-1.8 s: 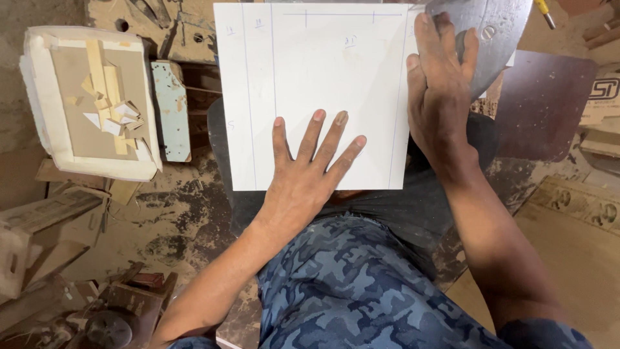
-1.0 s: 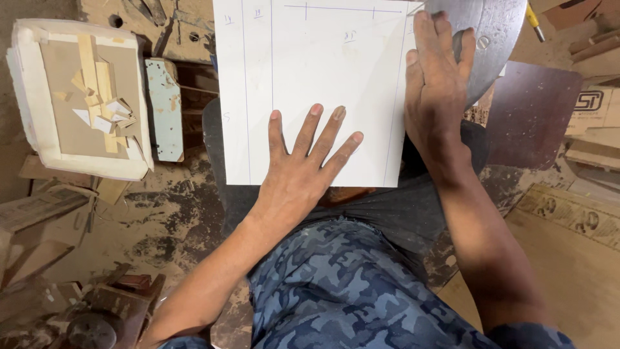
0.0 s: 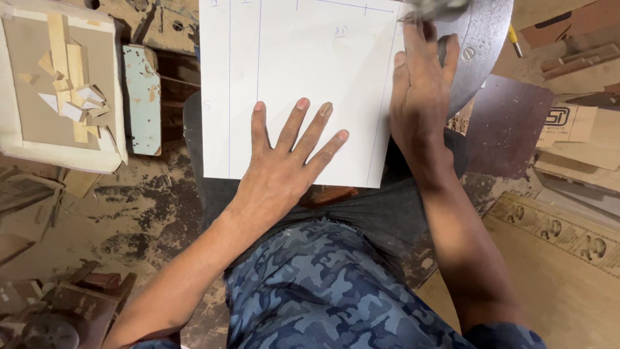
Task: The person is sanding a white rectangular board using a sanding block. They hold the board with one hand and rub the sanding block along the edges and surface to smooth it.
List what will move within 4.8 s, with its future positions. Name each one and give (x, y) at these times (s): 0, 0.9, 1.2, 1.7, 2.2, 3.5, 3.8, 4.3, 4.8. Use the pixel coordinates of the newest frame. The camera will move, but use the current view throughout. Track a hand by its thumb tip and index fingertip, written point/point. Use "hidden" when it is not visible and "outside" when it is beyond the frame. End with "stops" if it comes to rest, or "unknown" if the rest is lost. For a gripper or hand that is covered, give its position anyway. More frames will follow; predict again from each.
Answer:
white rectangular board with blue lines: (299, 90) (298, 86) (299, 86) (298, 83) (298, 81) (297, 68) (297, 70) (297, 67) (296, 63)
right hand: (403, 60)/(408, 22) (404, 52)/(409, 16) (405, 51)/(412, 13) (408, 45)/(412, 5) (405, 42)/(409, 2) (409, 36)/(406, 27) (408, 26)/outside (412, 27)/outside (409, 21)/outside

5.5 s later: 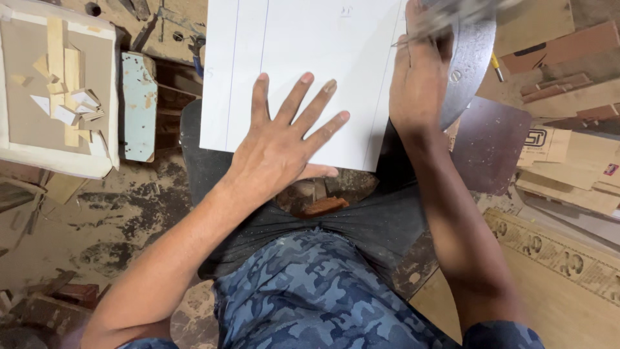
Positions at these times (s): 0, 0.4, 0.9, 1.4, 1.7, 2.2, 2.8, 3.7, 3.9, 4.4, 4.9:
white rectangular board with blue lines: (299, 73) (298, 70) (296, 68) (297, 64) (296, 60) (297, 56) (302, 52) (304, 43) (303, 40) stops
left hand: (334, 178)/(348, 111) (337, 173)/(348, 107) (336, 170)/(348, 103) (337, 167)/(349, 99) (336, 164)/(349, 98) (336, 160)/(349, 94) (335, 160)/(353, 91) (337, 148)/(356, 79) (337, 148)/(356, 78) (340, 144)/(356, 74) (339, 143)/(358, 74)
right hand: (404, 43)/(411, 5) (402, 37)/(411, 13) (403, 26)/(409, 16) (409, 19)/(423, 8) (408, 23)/(421, 9) (443, 21)/outside (408, 13)/(411, 5) (429, 28)/(415, 14) (443, 34)/(433, 9) (409, 18)/outside (405, 35)/(410, 22)

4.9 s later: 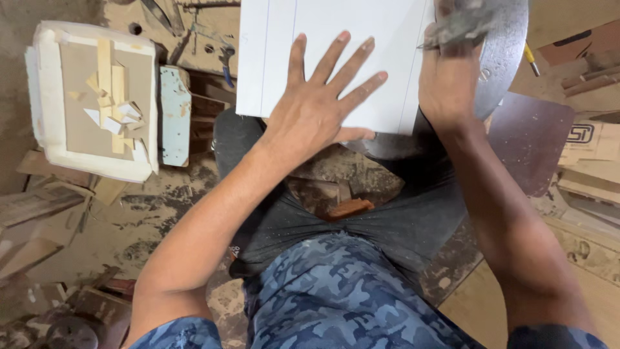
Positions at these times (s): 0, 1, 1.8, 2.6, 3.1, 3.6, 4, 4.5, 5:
left hand: (367, 142)/(385, 73) (374, 133)/(391, 64) (374, 129)/(391, 58) (377, 123)/(392, 51) (378, 121)/(392, 49) (379, 115)/(395, 44) (380, 111)/(391, 42) (380, 109)/(396, 35) (380, 109)/(397, 32)
right hand: (431, 35)/(436, 22) (436, 21)/outside (439, 27)/(446, 9) (443, 30)/(444, 14) (440, 19)/outside (442, 21)/outside (443, 19)/outside stops

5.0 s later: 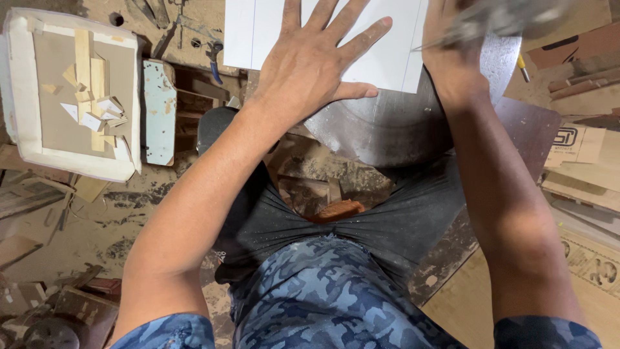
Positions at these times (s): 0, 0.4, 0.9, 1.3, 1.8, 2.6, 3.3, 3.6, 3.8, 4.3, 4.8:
white rectangular board with blue lines: (326, 17) (327, 17) (326, 13) (323, 8) (324, 12) (325, 5) outside outside stops
left hand: (371, 99)/(389, 18) (372, 98)/(390, 15) (371, 92)/(389, 8) (366, 94)/(385, 11) (374, 79)/outside (377, 75)/outside (377, 73)/outside (376, 72)/outside (377, 69)/outside (377, 66)/outside (378, 65)/outside
right hand: (434, 6)/outside (436, 3)/outside (433, 2)/outside (453, 13)/(436, 6) (468, 23)/(460, 13) (459, 7)/outside (454, 5)/outside (454, 3)/outside outside (448, 2)/outside (424, 14)/outside

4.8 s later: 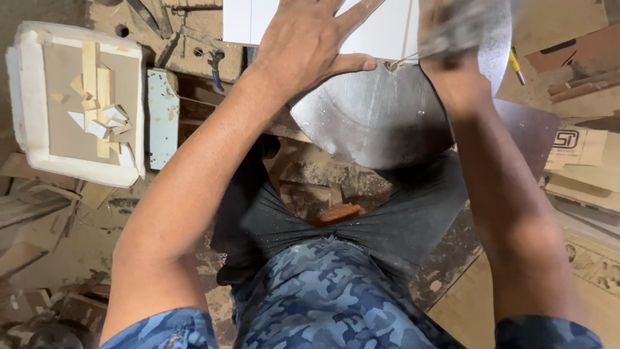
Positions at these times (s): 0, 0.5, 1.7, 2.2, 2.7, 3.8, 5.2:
white rectangular board with blue lines: (320, 6) (311, 80) (331, 138) (356, 163) (337, 140) (330, 131) (329, 129)
long narrow wooden offcut strip: hidden (454, 145) (105, 89) (92, 126) stops
left hand: (371, 69)/outside (358, 186)/(365, 112) (81, 97)/(55, 75) (269, 193)/(283, 201) (312, 225)/(335, 178) (295, 193)/(340, 171) (287, 189)/(342, 166)
right hand: (415, 22)/outside (429, 171)/(439, 143) (359, 202)/(356, 171) (467, 122)/(468, 104) (409, 124)/(418, 90) (402, 104)/(411, 61) (409, 100)/(421, 67)

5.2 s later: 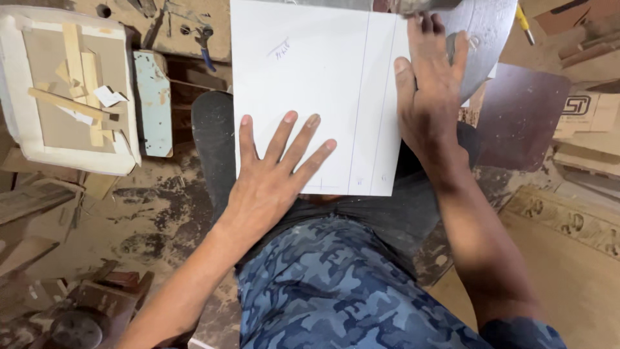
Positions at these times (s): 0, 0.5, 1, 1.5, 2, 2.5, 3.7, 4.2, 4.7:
white rectangular board with blue lines: (318, 100) (311, 115) (316, 104) (317, 101) (316, 99) (319, 98) (322, 99) (327, 96) (329, 79)
left hand: (279, 166)/(333, 139) (271, 161)/(323, 142) (273, 165)/(328, 137) (286, 167)/(330, 140) (283, 168)/(330, 141) (277, 165)/(333, 139) (283, 167)/(335, 139) (337, 241)/(337, 147) (350, 255)/(347, 157)

